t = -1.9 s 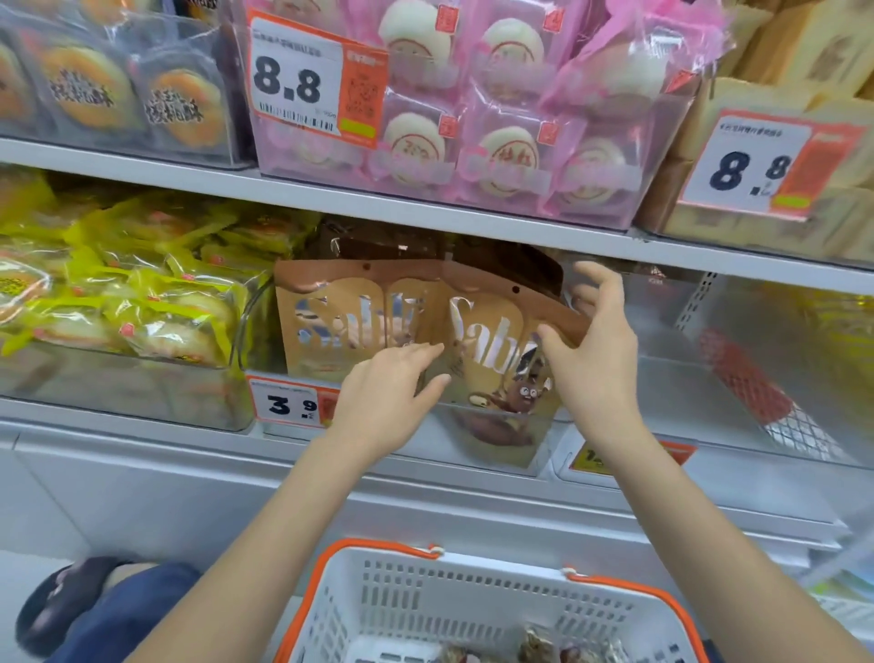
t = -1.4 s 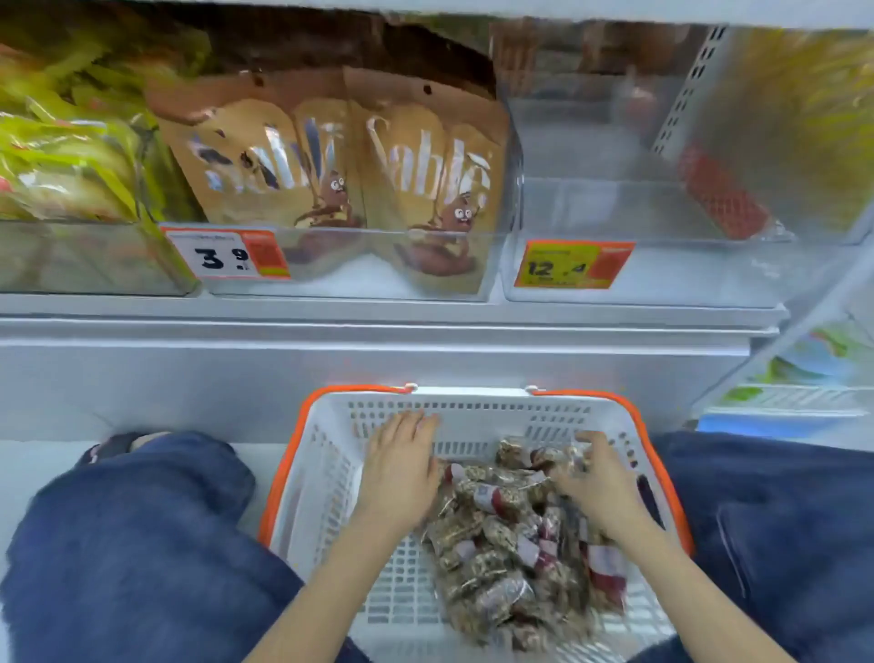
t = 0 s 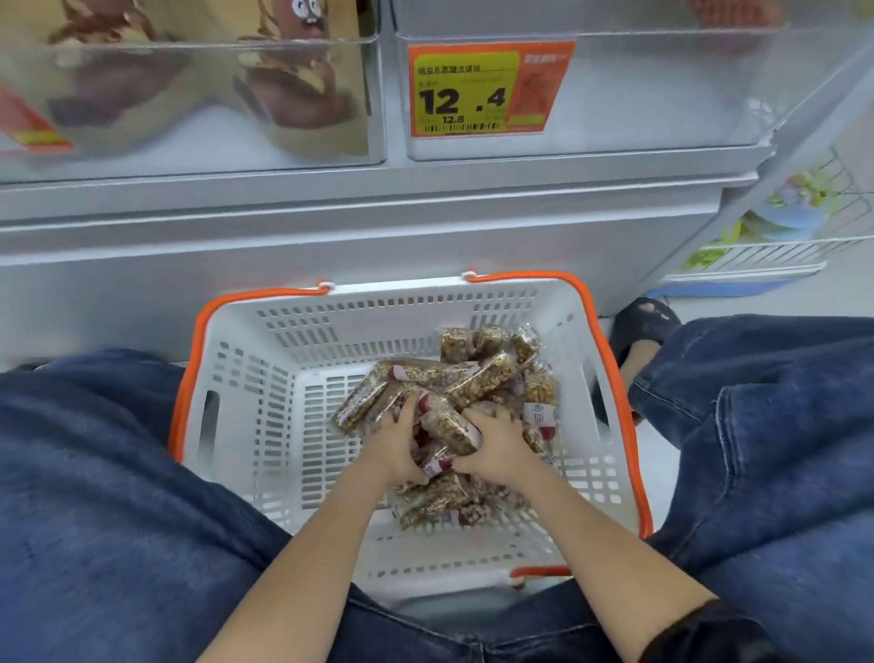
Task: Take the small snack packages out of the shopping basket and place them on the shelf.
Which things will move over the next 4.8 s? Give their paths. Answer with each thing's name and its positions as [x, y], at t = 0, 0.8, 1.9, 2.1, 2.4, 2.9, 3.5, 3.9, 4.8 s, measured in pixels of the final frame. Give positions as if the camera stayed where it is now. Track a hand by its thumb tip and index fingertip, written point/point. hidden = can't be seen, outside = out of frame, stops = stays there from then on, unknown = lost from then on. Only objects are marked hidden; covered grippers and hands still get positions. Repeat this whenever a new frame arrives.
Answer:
bunch of wrapped snack bars: [440, 427] [482, 197] [459, 2] [470, 6] [474, 31] outside stops
wrapped snack bar: [494, 417] [716, 87] outside outside [615, 20] [619, 27] stops
bunch of wrapped snack bars: hidden hidden hidden hidden hidden hidden [412, 442] [408, 433] [522, 63]
bunch of wrapped snack bars: hidden hidden hidden hidden hidden hidden [461, 395] [476, 381] [838, 13]
left hand: [426, 479]/[415, 387] [518, 188]/[504, 171] outside outside outside outside [418, 485]/[369, 420] [399, 470]/[384, 416] [516, 184]/[466, 79]
right hand: [450, 461]/[461, 412] [596, 167]/[568, 87] outside outside [606, 15]/[574, 4] outside [448, 431]/[449, 366] [405, 462]/[437, 381] [794, 184]/[812, 91]

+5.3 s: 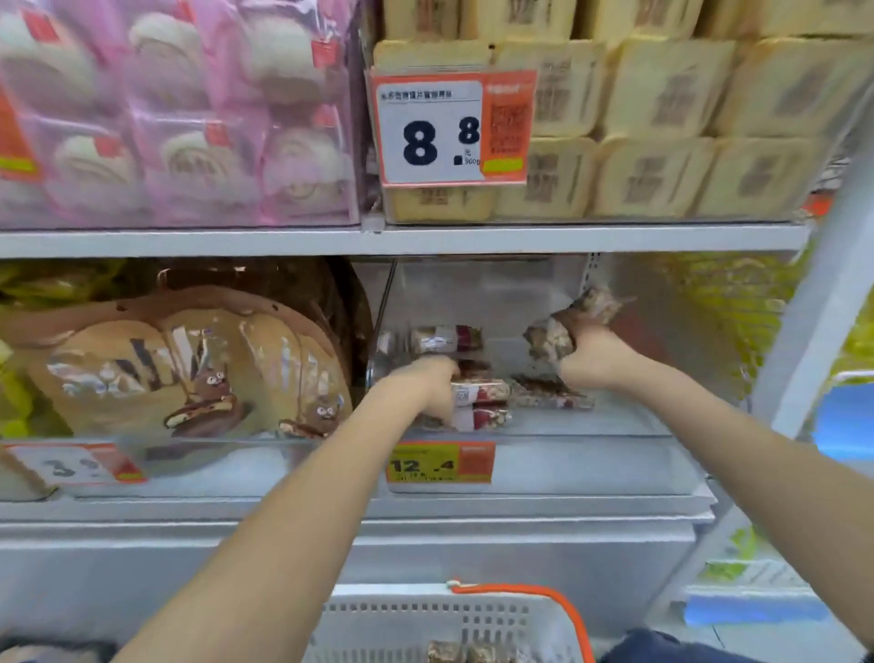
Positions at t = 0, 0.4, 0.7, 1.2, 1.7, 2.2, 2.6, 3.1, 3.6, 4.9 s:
bunch of wrapped snack bars: [475, 403] [481, 411] [490, 413] [491, 414] [443, 405] stops
bunch of wrapped snack bars: [571, 325] [536, 338] [542, 348] [537, 355] [549, 364] stops
bunch of wrapped snack bars: hidden hidden hidden hidden outside outside outside outside outside [515, 396]
bunch of wrapped snack bars: hidden hidden hidden hidden hidden hidden outside outside [494, 648] [606, 415]
left hand: [456, 420]/[454, 371] [485, 389]/[481, 334] [496, 424]/[500, 369] [493, 400]/[474, 365] outside/[400, 630] outside outside outside outside outside
right hand: [550, 356]/[544, 336] [535, 353]/[515, 318] [534, 342]/[523, 332] [525, 343]/[529, 329] outside/[455, 633] outside outside outside outside/[440, 652] outside

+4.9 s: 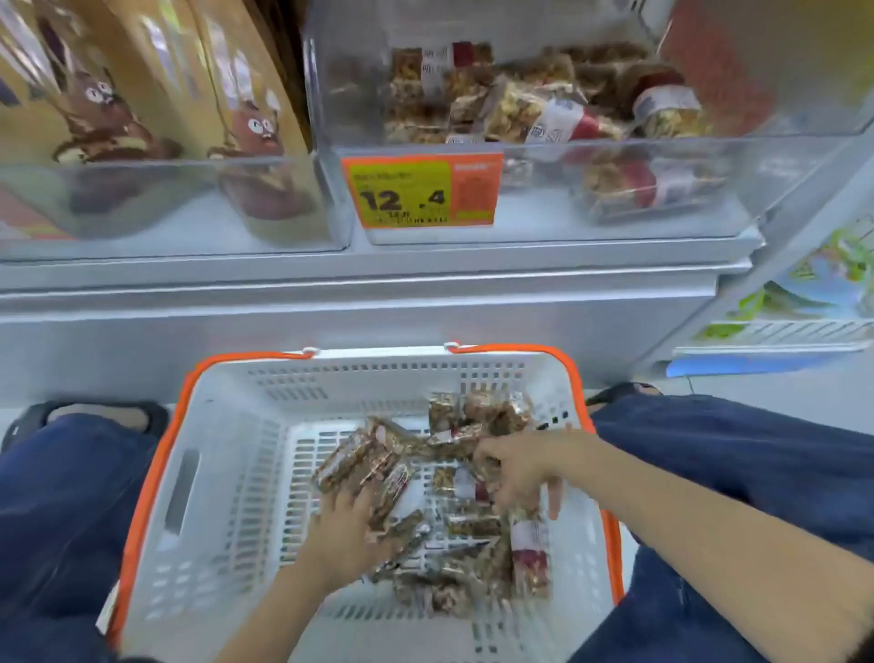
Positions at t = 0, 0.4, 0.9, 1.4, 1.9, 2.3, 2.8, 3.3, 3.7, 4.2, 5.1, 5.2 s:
bunch of wrapped snack bars: [423, 581] [426, 578] [428, 583] [421, 574] [411, 567] [405, 562] [389, 457] [619, 5] [611, 44] [596, 75] stops
wrapped snack bar: [529, 554] [533, 557] [535, 529] [477, 476] [465, 470] [468, 461] [470, 413] outside [702, 45] [692, 44] stops
bunch of wrapped snack bars: [352, 462] [352, 462] [352, 462] [352, 462] [352, 462] [352, 462] hidden hidden hidden hidden [373, 482] [373, 501]
bunch of wrapped snack bars: hidden hidden hidden hidden hidden hidden hidden hidden hidden [471, 485] [442, 483] [449, 482]
left hand: [413, 529]/[373, 472] [439, 617]/[435, 548] [441, 607]/[424, 540] [421, 564]/[396, 576] [407, 585]/[387, 551] [378, 591]/[388, 553] [389, 497]/[387, 476] [685, 43]/[642, 36] [717, 105]/outside [426, 401]/[427, 393] [381, 509]/[341, 476] [383, 524]/[347, 510]
right hand: [496, 507]/[472, 454] [514, 586]/[479, 536] [530, 551]/[488, 543] [469, 511]/[455, 485] [448, 512]/[434, 479] [448, 488]/[443, 459] [445, 451]/[427, 415] outside [806, 35]/outside [472, 376]/[437, 339] [471, 500]/[445, 449] [477, 490]/[453, 440]

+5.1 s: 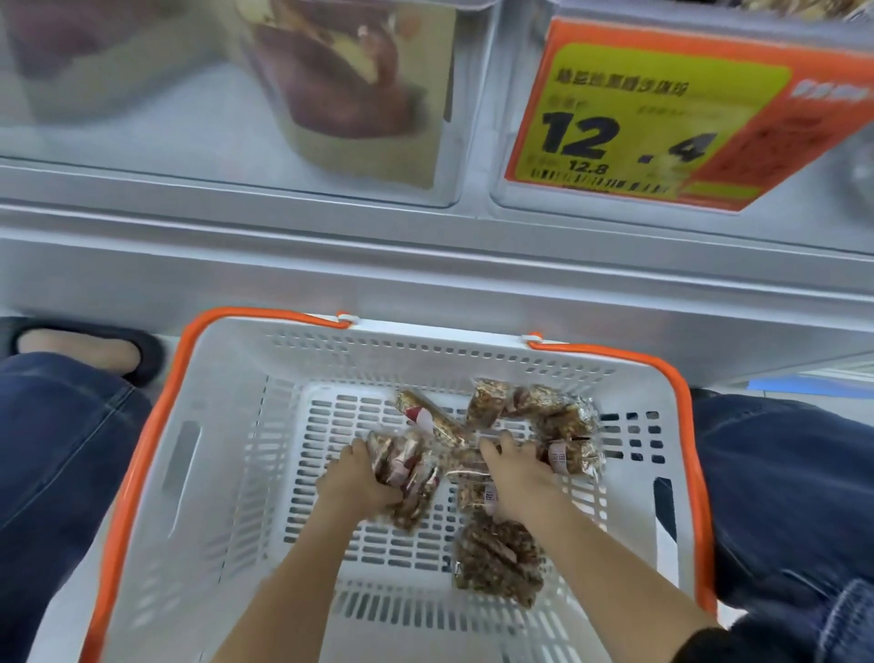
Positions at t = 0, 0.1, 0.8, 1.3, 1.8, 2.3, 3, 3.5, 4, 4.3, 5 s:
bunch of wrapped snack bars: [396, 461] [395, 482] [373, 467] hidden outside hidden hidden hidden hidden hidden hidden
bunch of wrapped snack bars: [478, 478] [486, 479] [501, 478] hidden outside outside outside outside outside outside hidden
bunch of wrapped snack bars: hidden hidden hidden hidden hidden hidden [431, 463] [426, 479] [385, 471] [432, 428] outside
bunch of wrapped snack bars: hidden hidden [510, 583] hidden hidden hidden [474, 532] [475, 521] [486, 496] [524, 439] hidden
left hand: [403, 494]/[359, 446] [405, 512]/[364, 485] [391, 503]/[373, 498] unknown
right hand: [507, 500]/[482, 435] [515, 490]/[492, 426] [470, 502]/[508, 421] unknown

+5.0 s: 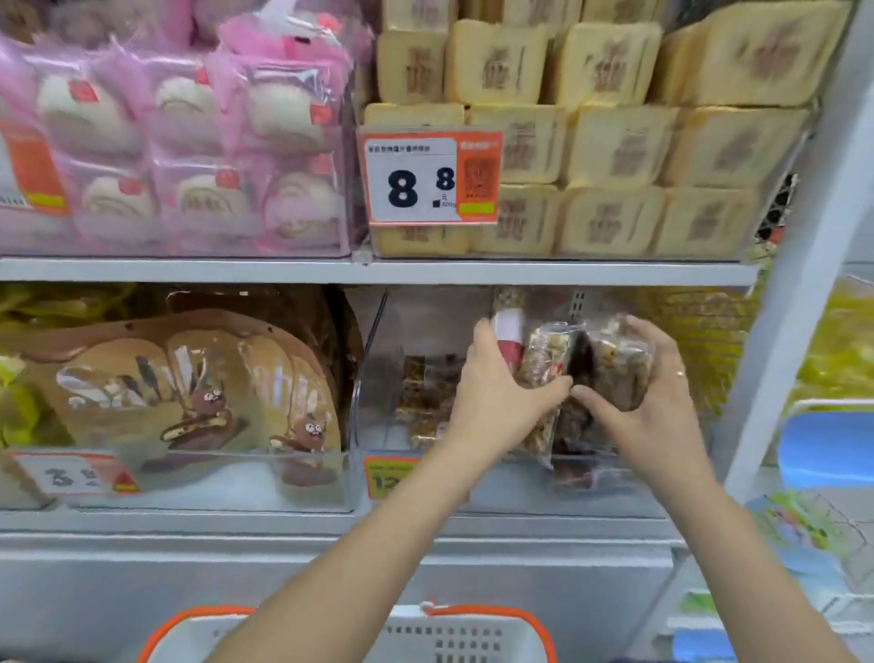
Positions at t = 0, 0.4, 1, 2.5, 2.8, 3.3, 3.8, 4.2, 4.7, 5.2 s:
bunch of wrapped snack bars: [530, 358] [554, 373] [531, 415] stops
bunch of wrapped snack bars: outside outside outside outside outside outside outside [425, 472] [502, 371] [480, 355]
bunch of wrapped snack bars: outside outside outside outside outside outside outside [568, 414] [563, 335] [543, 317]
left hand: [569, 375]/[488, 313] [577, 372]/[519, 326] [546, 398]/[530, 340] outside outside outside outside [403, 535]/[410, 453] [503, 394]/[495, 334] [512, 371]/[460, 310]
right hand: [567, 382]/[619, 317] [593, 344]/[638, 303] [633, 412]/[613, 392] outside outside outside outside [542, 472]/[567, 416] [595, 371]/[588, 323] [546, 314]/[539, 294]

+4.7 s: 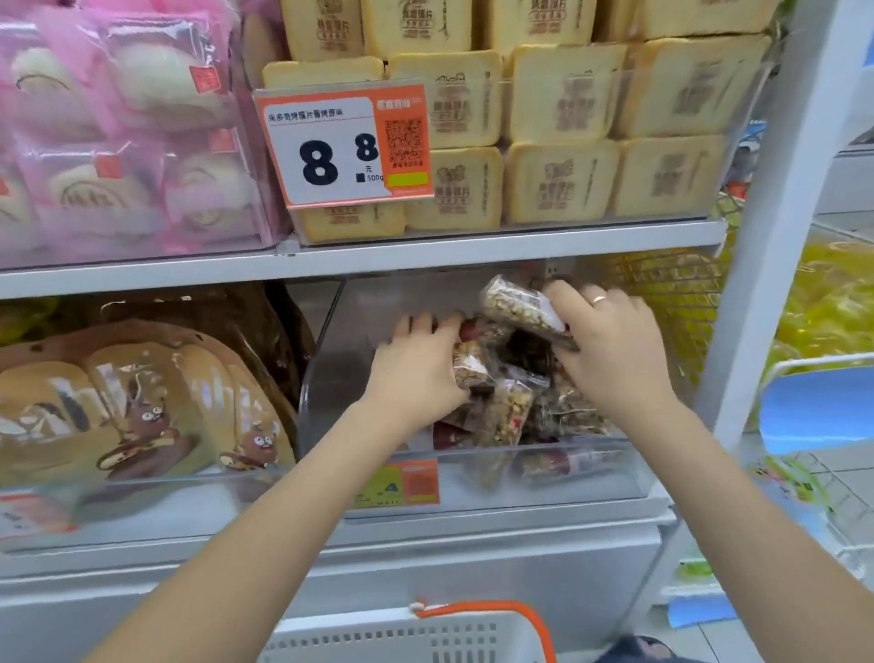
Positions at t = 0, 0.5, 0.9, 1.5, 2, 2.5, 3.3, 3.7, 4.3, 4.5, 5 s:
bunch of wrapped snack bars: [471, 355] [447, 340] [393, 386] [393, 386] [393, 386] [393, 386] [393, 386] [393, 386] [409, 395] [411, 394] [400, 408]
bunch of wrapped snack bars: [530, 312] [510, 294] [546, 320] [546, 320] [546, 320] [546, 320] [546, 320] hidden hidden hidden hidden
wrapped snack bar: outside outside outside outside outside outside [469, 335] [524, 319] stops
wrapped snack bar: outside outside outside outside outside outside [624, 299] [632, 326] [645, 367] stops
left hand: [471, 380]/[459, 317] [480, 354]/[421, 294] [398, 528]/[404, 489] outside outside outside [480, 352]/[448, 355] [555, 387]/[568, 338] [490, 359]/[441, 314] [487, 347]/[451, 355] [483, 397]/[450, 399]
right hand: [565, 347]/[553, 297] [511, 290]/[503, 270] [488, 484]/[482, 480] outside outside outside [603, 357]/[643, 281] [540, 310]/[550, 284] [498, 376]/[489, 344] [504, 371]/[497, 336] [502, 365]/[499, 356]

